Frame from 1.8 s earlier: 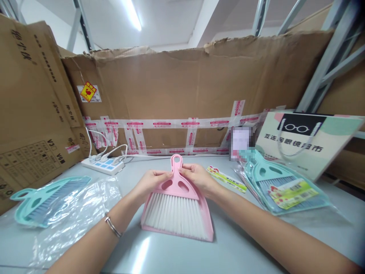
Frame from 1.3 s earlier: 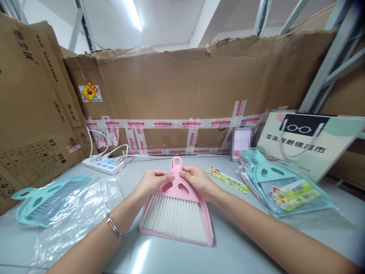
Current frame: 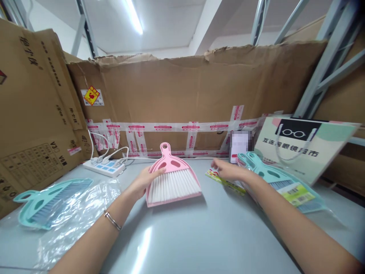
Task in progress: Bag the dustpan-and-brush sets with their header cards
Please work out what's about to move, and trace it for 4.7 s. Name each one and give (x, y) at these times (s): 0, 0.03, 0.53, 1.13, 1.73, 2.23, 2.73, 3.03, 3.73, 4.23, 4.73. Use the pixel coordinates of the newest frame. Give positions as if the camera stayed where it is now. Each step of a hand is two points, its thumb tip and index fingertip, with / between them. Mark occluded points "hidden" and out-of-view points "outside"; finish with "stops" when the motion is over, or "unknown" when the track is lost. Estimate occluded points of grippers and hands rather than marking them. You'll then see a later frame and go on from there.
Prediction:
pink dustpan: (172, 179) (172, 179) (170, 173) (178, 180) (171, 164) (189, 172) (192, 170) (196, 166) (189, 200) (184, 198) (185, 183)
pink brush with white bristles: (172, 174) (171, 174) (170, 170) (177, 175) (169, 159) (187, 167) (189, 165) (194, 162) (186, 194) (182, 188) (181, 176)
yellow-green header card: (226, 181) (226, 181) (220, 177) (189, 195) (180, 166) (198, 175) (204, 171) (208, 168) (197, 196) (189, 195) (194, 186)
clear plastic bag: (79, 222) (79, 222) (79, 222) (79, 222) (79, 222) (79, 222) (149, 192) (163, 204) (163, 171) (172, 167) (177, 165)
left hand: (167, 168)/(168, 167) (166, 168)/(168, 166) (165, 165)/(166, 167) (172, 169)/(177, 176) (172, 170)/(168, 163) (149, 182)/(141, 170) (166, 216)/(162, 213) (162, 202)/(156, 192) (152, 172)/(153, 174) (175, 186)/(177, 190) (177, 190)/(180, 184)
right hand: (217, 172)/(211, 166) (218, 176)/(213, 169) (217, 174)/(217, 168) (192, 188)/(185, 183) (197, 163)/(202, 156) (194, 176)/(196, 170) (198, 174)/(199, 168) (202, 169)/(203, 163) (199, 188)/(192, 185) (190, 188)/(185, 188) (192, 184)/(190, 183)

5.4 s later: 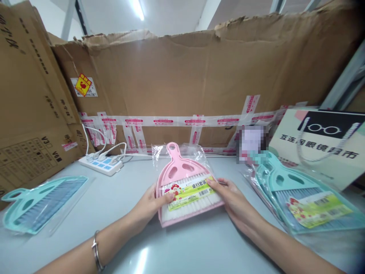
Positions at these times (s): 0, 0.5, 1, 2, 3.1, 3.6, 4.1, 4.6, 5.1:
pink dustpan: (185, 188) (188, 190) (190, 175) (186, 168) (173, 181) (182, 187) (237, 158) (176, 196) (144, 158)
pink brush with white bristles: (184, 180) (186, 182) (189, 168) (187, 165) (170, 175) (179, 182) (233, 152) (176, 187) (193, 145)
yellow-green header card: (188, 191) (188, 188) (191, 173) (186, 181) (182, 182) (199, 206) (225, 212) stops
clear plastic bag: (182, 177) (186, 181) (188, 179) (185, 169) (173, 183) (157, 161) (102, 172) (91, 183) (91, 183)
left hand: (176, 193)/(176, 180) (171, 196)/(176, 183) (160, 181)/(161, 176) (162, 183)/(151, 159) (168, 187)/(166, 179) (135, 165)/(141, 164) (86, 164)/(85, 161) (144, 173)/(144, 159) (117, 156)/(112, 149)
right hand: (206, 179)/(210, 178) (203, 188)/(195, 185) (205, 185)/(202, 182) (207, 182)/(202, 172) (196, 190)/(196, 185) (202, 180)/(211, 174) (252, 159)/(246, 152) (203, 176)/(208, 169) (192, 156)/(189, 159)

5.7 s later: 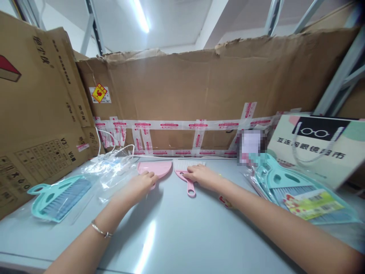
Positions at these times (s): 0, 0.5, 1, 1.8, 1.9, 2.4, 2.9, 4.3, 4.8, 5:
pink dustpan: (156, 169) (159, 168) (146, 166) stops
teal dustpan: (298, 193) (295, 194) (288, 164) (181, 185) (180, 182) (184, 175) (177, 173) (168, 162) (183, 168) (192, 173)
teal brush with blue bristles: (291, 186) (290, 186) (282, 157) (183, 179) (183, 177) (186, 172) (181, 171) (166, 159) (181, 165) (190, 169)
yellow-green header card: (312, 203) (308, 204) (299, 171) (176, 185) (175, 181) (176, 175) (170, 171) (176, 162) (194, 171) (205, 171)
clear plastic bag: (303, 198) (302, 200) (295, 170) (177, 189) (176, 185) (179, 177) (171, 174) (175, 168) (185, 172) (151, 149)
left hand: (149, 185)/(153, 188) (146, 176)/(152, 168) (165, 173)/(168, 167) (171, 184)/(174, 176) (170, 175)/(171, 175) (165, 169)/(165, 169) (153, 161)/(150, 157) (165, 166)/(164, 162) (167, 165)/(171, 166) (131, 153)/(135, 151)
right hand: (192, 178)/(187, 181) (326, 196)/(344, 200) (336, 172)/(344, 172) (208, 156)/(209, 164) (207, 160)/(213, 168) (213, 167)/(216, 169) (210, 174)/(209, 173) (197, 149)/(199, 149) (196, 174)/(199, 169) (208, 174)/(206, 168)

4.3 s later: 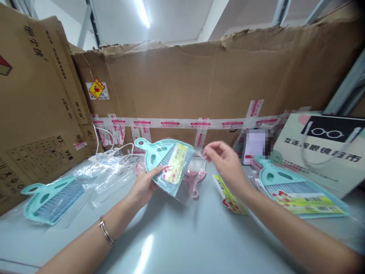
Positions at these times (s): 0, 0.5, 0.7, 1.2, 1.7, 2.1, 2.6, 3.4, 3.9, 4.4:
teal dustpan: (168, 164) (184, 170) (194, 175) (204, 175) (184, 174) (200, 181) (188, 174) (151, 158) (156, 165) (158, 166)
teal brush with blue bristles: (165, 160) (182, 166) (191, 171) (202, 171) (182, 169) (196, 176) (185, 163) (189, 160) (196, 170) (196, 170)
yellow-green header card: (176, 164) (196, 173) (208, 172) (217, 169) (232, 171) (238, 175) stops
clear plastic bag: (176, 169) (186, 173) (150, 148) (111, 169) stops
left hand: (165, 167)/(163, 163) (166, 166)/(171, 167) (128, 152)/(133, 150) (164, 165)/(162, 152) (171, 171)/(168, 161) (182, 187)/(180, 169) (151, 171)/(149, 157) (144, 166)/(144, 165) (143, 179)/(153, 179) (156, 171)/(160, 170)
right hand: (200, 149)/(201, 149) (198, 176)/(201, 170) (210, 175)/(208, 169) (218, 177)/(214, 171) (226, 166)/(230, 156) (188, 181)/(186, 173) (180, 164)/(178, 160) (197, 168)/(191, 169) (254, 182)/(231, 167) (308, 185)/(319, 187)

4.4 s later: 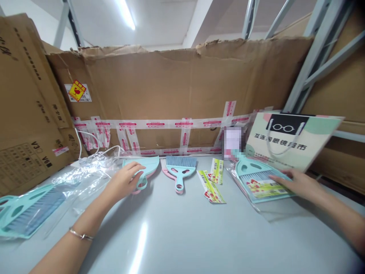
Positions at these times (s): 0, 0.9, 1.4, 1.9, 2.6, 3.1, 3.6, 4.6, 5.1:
teal dustpan: (262, 181) (244, 154) (160, 175) (160, 167) (176, 171) (192, 163) (166, 167) (144, 163) (147, 163)
teal brush with blue bristles: (257, 174) (241, 148) (156, 170) (157, 163) (172, 166) (188, 159) (163, 164) (178, 166) (184, 165)
yellow-green header card: (267, 188) (251, 161) (164, 172) (179, 173) (194, 171) (213, 162) (217, 186) stops
clear plastic bag: (266, 186) (247, 159) (163, 180) (159, 170) (148, 162) (102, 161) (97, 166) stops
left hand: (141, 172)/(146, 170) (145, 168)/(148, 165) (148, 168)/(148, 162) (144, 164)/(145, 167) (140, 160)/(141, 162) (132, 161)/(126, 147) (152, 173)/(149, 162) (134, 174)/(143, 173) (140, 167)/(147, 168)
right hand: (272, 174)/(281, 175) (265, 144)/(265, 145) (189, 157)/(191, 154) (187, 171)/(182, 170) (189, 171)/(189, 165) (204, 167)/(202, 161) (211, 156)/(224, 142) (190, 167)/(183, 167) (289, 184)/(305, 188)

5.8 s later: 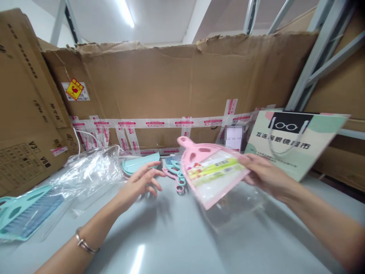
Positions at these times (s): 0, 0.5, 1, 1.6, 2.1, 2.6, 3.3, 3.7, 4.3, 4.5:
pink dustpan: (211, 172) (161, 165) (178, 173) (205, 179) (173, 173) (131, 144) (141, 163) (138, 148) (164, 192) (164, 191)
pink brush with white bristles: (207, 164) (158, 160) (175, 168) (201, 170) (172, 167) (191, 139) (183, 164) (193, 175) (195, 170) (193, 167)
yellow-green header card: (213, 169) (164, 165) (174, 168) (209, 168) (201, 179) stops
clear plastic bag: (220, 186) (169, 173) (148, 155) (97, 168) stops
left hand: (156, 170)/(161, 165) (152, 169)/(148, 158) (128, 154)/(129, 159) (168, 177)/(166, 154) (167, 171)/(165, 160) (129, 154)/(120, 147) (136, 177)/(138, 174) (109, 150)/(107, 144) (160, 156)/(167, 145) (157, 153)/(163, 147)
right hand: (235, 159)/(239, 164) (194, 162)/(195, 165) (189, 171)/(188, 168) (210, 176)/(205, 174) (219, 157)/(221, 151) (193, 147)/(192, 146) (198, 172)/(181, 168) (191, 170)/(187, 172) (196, 171)/(189, 172) (193, 168)/(188, 166)

